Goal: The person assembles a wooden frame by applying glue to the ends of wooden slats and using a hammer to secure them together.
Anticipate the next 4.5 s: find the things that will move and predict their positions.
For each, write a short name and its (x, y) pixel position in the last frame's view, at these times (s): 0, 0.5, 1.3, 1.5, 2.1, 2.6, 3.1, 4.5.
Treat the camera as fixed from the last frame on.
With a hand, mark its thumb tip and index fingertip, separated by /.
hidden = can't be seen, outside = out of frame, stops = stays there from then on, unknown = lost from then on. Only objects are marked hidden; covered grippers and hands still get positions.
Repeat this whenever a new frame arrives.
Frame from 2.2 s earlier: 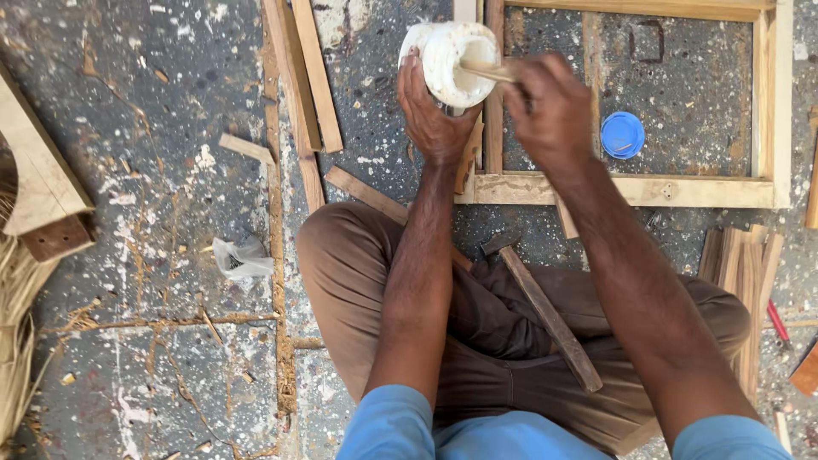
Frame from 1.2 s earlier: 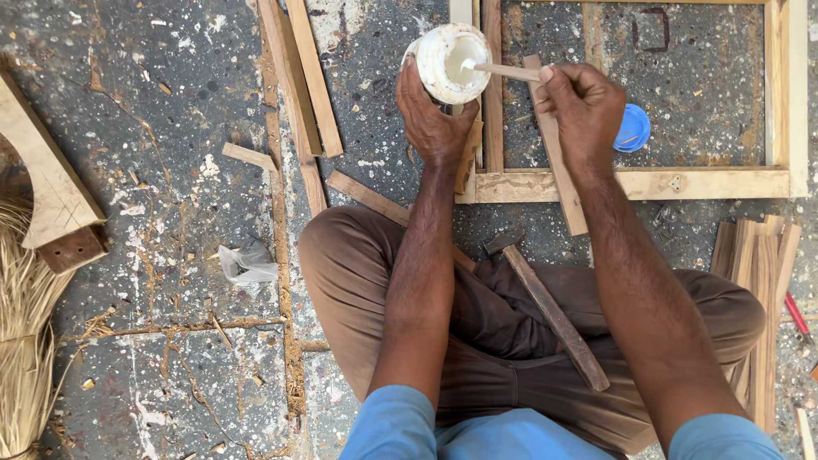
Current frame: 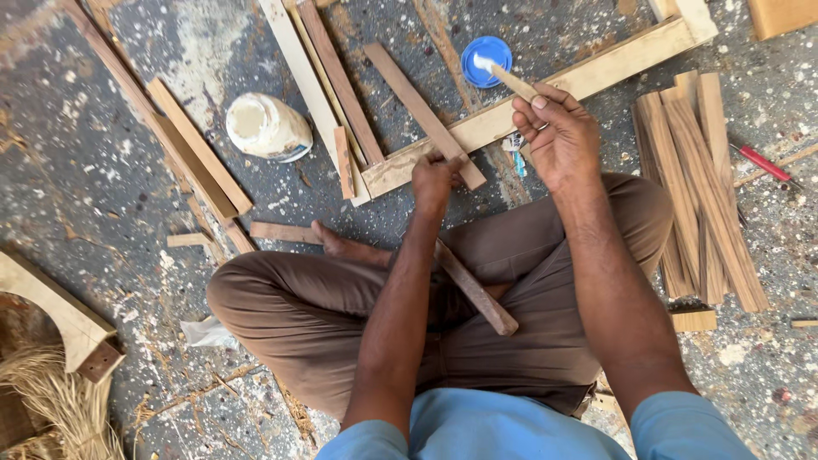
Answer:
wooden glue applicator stick: (511, 80) (503, 132) (491, 203) (484, 214) (507, 189) (486, 234) (523, 207) (506, 214)
long flat wooden slat: (424, 116) (320, 89) (355, 150) (361, 152) (373, 162) (363, 161) (241, 159) (226, 142)
left hand: (462, 155)/(450, 154) (391, 129)/(374, 112) (365, 162)/(377, 151) (369, 163)/(379, 152) (380, 174)/(390, 168) (375, 174)/(386, 166) (367, 177)/(352, 166) (369, 184)/(354, 170)
right hand: (542, 101)/(542, 88) (540, 146)/(542, 118) (525, 220)/(535, 218) (521, 225)/(531, 227) (550, 209)/(559, 211) (511, 254)/(519, 241) (565, 228)/(576, 219) (560, 227)/(562, 231)

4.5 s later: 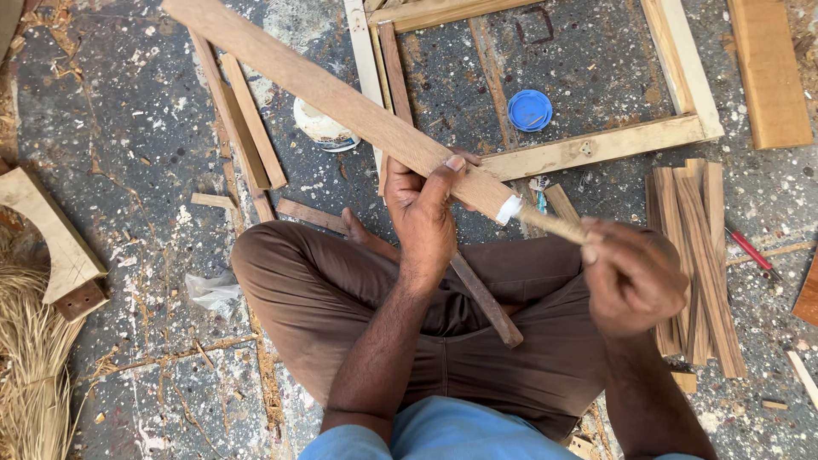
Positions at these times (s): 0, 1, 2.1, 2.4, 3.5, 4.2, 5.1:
wooden glue applicator stick: (550, 224) (541, 240) (533, 248) (551, 216) (504, 85) (591, 140) (555, 168)
long flat wooden slat: (348, 107) (347, 108) (350, 111) (350, 116) (522, 135) (448, 160) (442, 159)
left hand: (451, 163)/(442, 151) (452, 171)/(440, 156) (451, 176)/(438, 162) (452, 179)/(440, 164) (492, 200)/(475, 164) (465, 152)/(452, 120) (476, 158)/(463, 119)
right hand: (594, 243)/(597, 244) (589, 263)/(594, 259) (579, 274)/(579, 273) (601, 242)/(601, 236) (543, 126)/(544, 104) (595, 169)/(624, 137) (588, 203)/(600, 185)

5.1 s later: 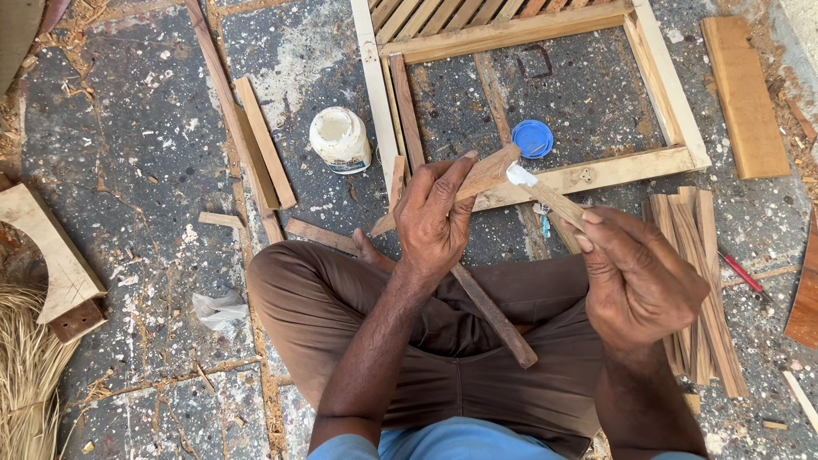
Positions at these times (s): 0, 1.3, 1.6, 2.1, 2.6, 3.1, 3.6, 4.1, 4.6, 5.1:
wooden glue applicator stick: (553, 201) (554, 189) (530, 200) (528, 203) (556, 223) (570, 211) (568, 217) (524, 178) (362, 122) (353, 149)
long flat wooden slat: (450, 192) (454, 194) (456, 198) (459, 201) (466, 205) (468, 206) (467, 211) (350, 129) (169, 100) (156, 120)
left hand: (480, 191)/(469, 157) (478, 190)/(468, 160) (479, 194)/(469, 162) (481, 194)/(471, 166) (493, 204)/(487, 174) (496, 208)/(489, 177) (491, 212)/(487, 181) (364, 128)/(352, 108) (183, 96)/(171, 78) (170, 115)/(151, 102)
right hand: (583, 231)/(594, 216) (585, 239)/(578, 208) (572, 235)/(567, 213) (543, 244)/(557, 216) (611, 262)/(603, 226) (627, 252)/(619, 223) (625, 250)/(612, 226) (557, 174)/(555, 166) (377, 124)/(378, 111) (356, 151)/(354, 144)

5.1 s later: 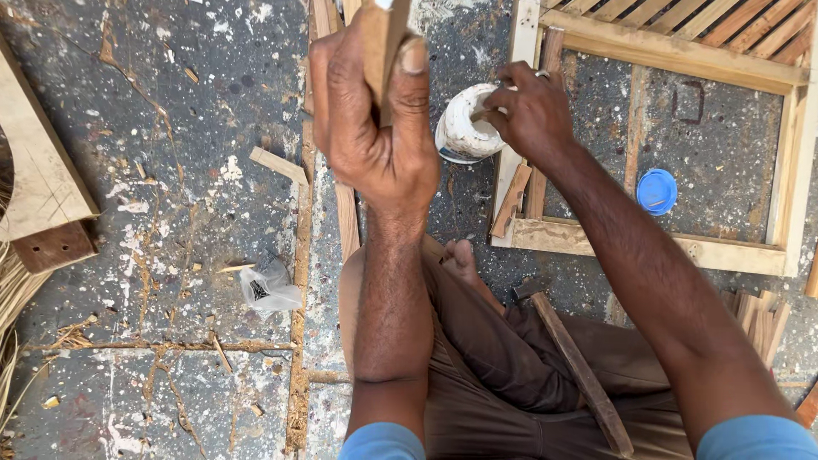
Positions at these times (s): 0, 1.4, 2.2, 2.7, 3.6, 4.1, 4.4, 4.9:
wooden glue applicator stick: (483, 114) (764, 203) (785, 204) (763, 217) (771, 222) (778, 126) (779, 115) (807, 108)
long flat wooden slat: (381, 57) (523, 148) (566, 176) (570, 177) (488, 143) (627, 220) (634, 226) (635, 227)
left hand: (411, 61)/(385, 20) (559, 134)/(560, 91) (613, 169)/(617, 124) (613, 171)/(618, 126) (430, 112)/(493, 55) (609, 162)/(686, 147) (615, 172)/(696, 151) (619, 170)/(702, 151)
right hand: (485, 118)/(487, 109) (814, 265)/outside outside (793, 291)/outside (794, 289)/outside outside outside outside

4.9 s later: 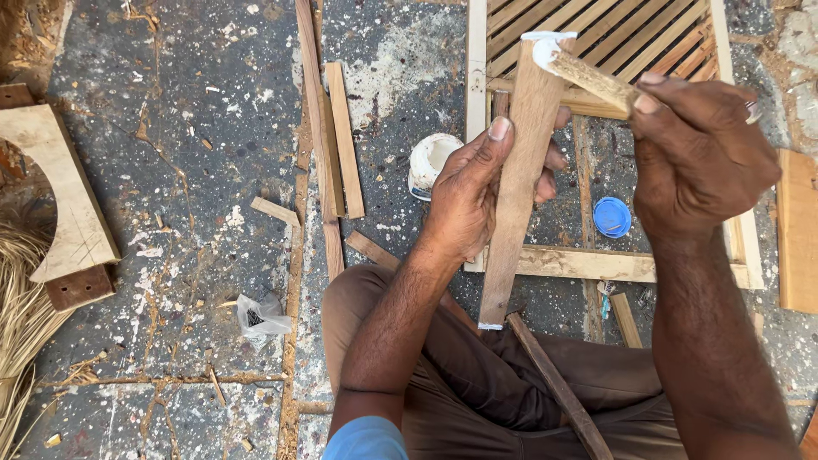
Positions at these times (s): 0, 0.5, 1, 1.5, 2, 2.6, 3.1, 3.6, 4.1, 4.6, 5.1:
wooden glue applicator stick: (592, 78) (621, 79) (642, 87) (621, 69) (628, 65) (633, 50) (619, 75) (590, 70) (440, 168) (427, 174) (427, 174)
long flat wooden slat: (521, 172) (531, 172) (532, 170) (534, 172) (532, 175) (534, 172) (532, 170) (445, 143) (384, 138) (492, 161) (524, 199)
left hand: (496, 125)/(554, 119) (507, 126)/(562, 121) (508, 123)/(563, 118) (514, 125)/(565, 123) (513, 126)/(567, 124) (514, 128)/(559, 126) (512, 123)/(561, 119) (420, 106)/(451, 101) (355, 108)/(370, 86) (500, 143)/(479, 129) (486, 247)/(469, 235)
right hand: (639, 112)/(640, 114) (652, 111)/(652, 113) (683, 120)/(677, 122) (658, 104)/(645, 105) (663, 102)/(650, 104) (664, 111)/(663, 104) (666, 129)/(663, 119) (606, 109)/(608, 100) (459, 183)/(462, 179) (496, 242)/(498, 226) (528, 229)/(525, 220)

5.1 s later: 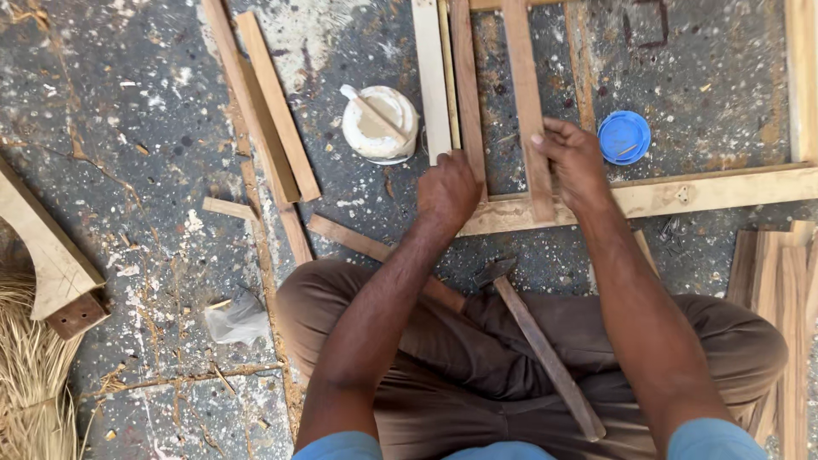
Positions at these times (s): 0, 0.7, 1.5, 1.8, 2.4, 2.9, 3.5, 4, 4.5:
long flat wooden slat: (527, 96) (512, 122) (505, 133) (493, 131) (489, 132) (484, 129) (482, 128) (483, 129) (488, 123)
short wooden spacer block: hidden (480, 143) (487, 190) (487, 193) (487, 195) (487, 193) (488, 192) (488, 193) (492, 188)
left hand: (481, 173)/(459, 162) (492, 164)/(473, 150) (492, 207)/(487, 181) (491, 209)/(486, 185) (490, 210)/(488, 185) (491, 209)/(491, 182) (491, 209)/(491, 182) (490, 209)/(488, 184) (494, 205)/(495, 178)
right hand: (534, 138)/(533, 123) (511, 135)/(513, 119) (502, 136)/(508, 121) (492, 135)/(498, 118) (486, 141)/(492, 126) (483, 142)/(488, 128) (483, 144)/(490, 126) (483, 144)/(490, 126) (517, 141)/(529, 119)

